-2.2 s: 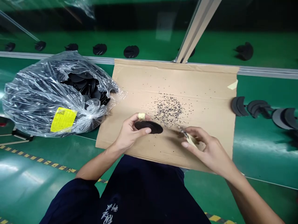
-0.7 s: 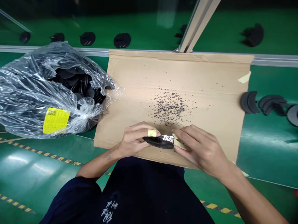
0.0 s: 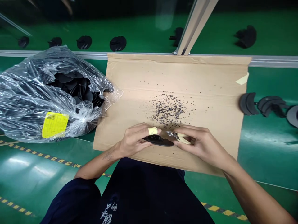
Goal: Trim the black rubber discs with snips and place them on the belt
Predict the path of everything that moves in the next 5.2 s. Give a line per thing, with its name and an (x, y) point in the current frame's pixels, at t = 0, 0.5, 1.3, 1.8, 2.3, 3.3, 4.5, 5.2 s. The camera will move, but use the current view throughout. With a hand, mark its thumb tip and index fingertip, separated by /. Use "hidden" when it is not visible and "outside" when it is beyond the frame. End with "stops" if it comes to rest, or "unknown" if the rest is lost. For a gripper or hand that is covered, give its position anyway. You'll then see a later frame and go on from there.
cream-handled snips: (178, 137) (184, 131) (230, 155) (232, 155) (176, 141) (187, 144) (183, 146) (187, 165)
black ribbed rubber disc: (158, 141) (160, 133) (150, 40) (140, 40) (118, 42) stops
black crescent rubber piece: (177, 36) (177, 36) (177, 36) (177, 36) (157, 142) (164, 143) hidden (164, 148)
flat black rubber disc: hidden hidden hidden hidden hidden (144, 127) (163, 144) (166, 153)
left hand: (158, 140)/(165, 129) (164, 131)/(163, 128) (146, 35)/(150, 36) (162, 31)/(162, 32) (147, 135)/(150, 134) (132, 120)/(132, 120) (159, 141)/(165, 128) (167, 156)/(170, 140)
right hand: (173, 139)/(170, 134) (176, 134)/(179, 125) (216, 148)/(224, 144) (218, 148)/(220, 142) (163, 141)/(162, 130) (172, 143)/(174, 141) (169, 143)/(172, 141) (171, 153)/(174, 154)

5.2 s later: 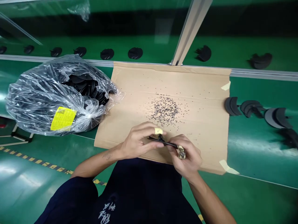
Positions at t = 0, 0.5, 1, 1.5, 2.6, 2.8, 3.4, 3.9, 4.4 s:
cream-handled snips: (181, 152) (182, 160) (183, 156) (176, 142) (173, 127) (175, 128) (165, 154) (173, 138) (172, 137)
black crescent rubber piece: (161, 139) (160, 145) (160, 143) (152, 136) (155, 123) (155, 120) (159, 130) (161, 135) (163, 131)
flat black rubber disc: (163, 142) (160, 147) (159, 145) (151, 137) (156, 122) (156, 119) (159, 130) (161, 135) (163, 131)
left hand: (164, 144)/(166, 131) (163, 148)/(173, 141) (165, 152)/(174, 141) (159, 143)/(160, 135) (159, 129)/(161, 124) (159, 127)/(159, 121) (152, 130)/(159, 128) (156, 137)/(165, 131) (155, 136)/(165, 129)
right hand: (168, 143)/(170, 143) (169, 150)/(169, 148) (166, 148)/(169, 147) (173, 141)/(169, 135) (180, 125)/(177, 128) (175, 127)/(174, 126) (168, 140)/(163, 141) (178, 132)/(170, 132) (179, 130)/(172, 131)

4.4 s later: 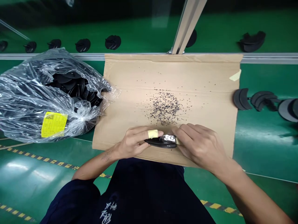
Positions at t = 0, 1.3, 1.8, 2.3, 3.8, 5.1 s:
cream-handled snips: (173, 139) (175, 136) (215, 150) (220, 157) (185, 144) (177, 147)
black crescent rubber piece: (161, 141) (156, 132) (154, 34) hidden (126, 41) (126, 41)
flat black rubber disc: (161, 143) (156, 133) (154, 36) hidden (126, 41) (126, 41)
black crescent rubber piece: (192, 39) (192, 39) (192, 39) (192, 39) (164, 132) hidden
flat black rubber disc: hidden hidden hidden hidden (100, 95) (156, 139)
left hand: (154, 138)/(165, 132) (161, 127)/(162, 129) (154, 29)/(157, 28) (175, 34)/(175, 38) (88, 94)/(95, 103) (158, 134)/(153, 127)
right hand: (181, 132)/(173, 132) (182, 127)/(172, 126) (213, 145)/(209, 139) (217, 150)/(215, 143) (170, 139)/(171, 137) (163, 142)/(168, 145)

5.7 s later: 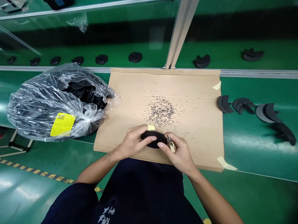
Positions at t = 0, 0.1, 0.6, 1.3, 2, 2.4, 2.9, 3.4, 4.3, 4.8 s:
cream-handled snips: (171, 144) (171, 146) (175, 159) (174, 150) (168, 140) (167, 138) (165, 119) (169, 124) (180, 138) (177, 144)
black crescent rubber piece: hidden (157, 139) (162, 148) (160, 145) (155, 142) (157, 141) (147, 128) (145, 137) (153, 137) (157, 128)
flat black rubber disc: (154, 139) (156, 141) (160, 150) (158, 146) (153, 140) (155, 137) (149, 125) (152, 138) (152, 139) (156, 131)
left hand: (157, 138)/(158, 131) (158, 143)/(161, 132) (159, 149)/(167, 141) (159, 147)/(164, 136) (156, 144)/(159, 136) (156, 139)/(158, 133) (156, 129)/(158, 121) (157, 136)/(156, 129) (152, 140)/(156, 137) (153, 146)/(159, 142)
right hand: (159, 140)/(161, 142) (160, 142)/(160, 143) (166, 148)/(163, 146) (162, 146)/(163, 143) (168, 138)/(167, 139) (171, 134)/(169, 138) (167, 122)/(166, 119) (163, 140)/(159, 129) (174, 148)/(167, 133) (169, 158)/(163, 136)

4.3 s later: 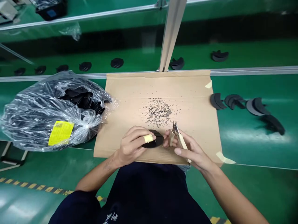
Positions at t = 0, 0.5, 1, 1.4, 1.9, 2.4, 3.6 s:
cream-handled snips: (178, 137) (176, 143) (165, 143) (159, 140) (159, 139) (159, 134) (181, 152)
black crescent rubber piece: (153, 138) (155, 129) (147, 130) (146, 129) (147, 126) (145, 125) (150, 131)
flat black rubber disc: (152, 139) (155, 131) (147, 129) (145, 128) (146, 126) (145, 124) (149, 131)
left hand: (152, 141)/(156, 137) (154, 146)/(159, 143) (151, 135)/(148, 132) (146, 131)/(146, 124) (146, 131)/(147, 122) (146, 126)/(145, 125) (148, 131)/(148, 120)
right hand: (174, 147)/(165, 132) (170, 157)/(162, 136) (160, 148)/(158, 132) (160, 142)/(158, 131) (159, 143)/(156, 133) (159, 137)/(155, 132) (175, 164)/(172, 141)

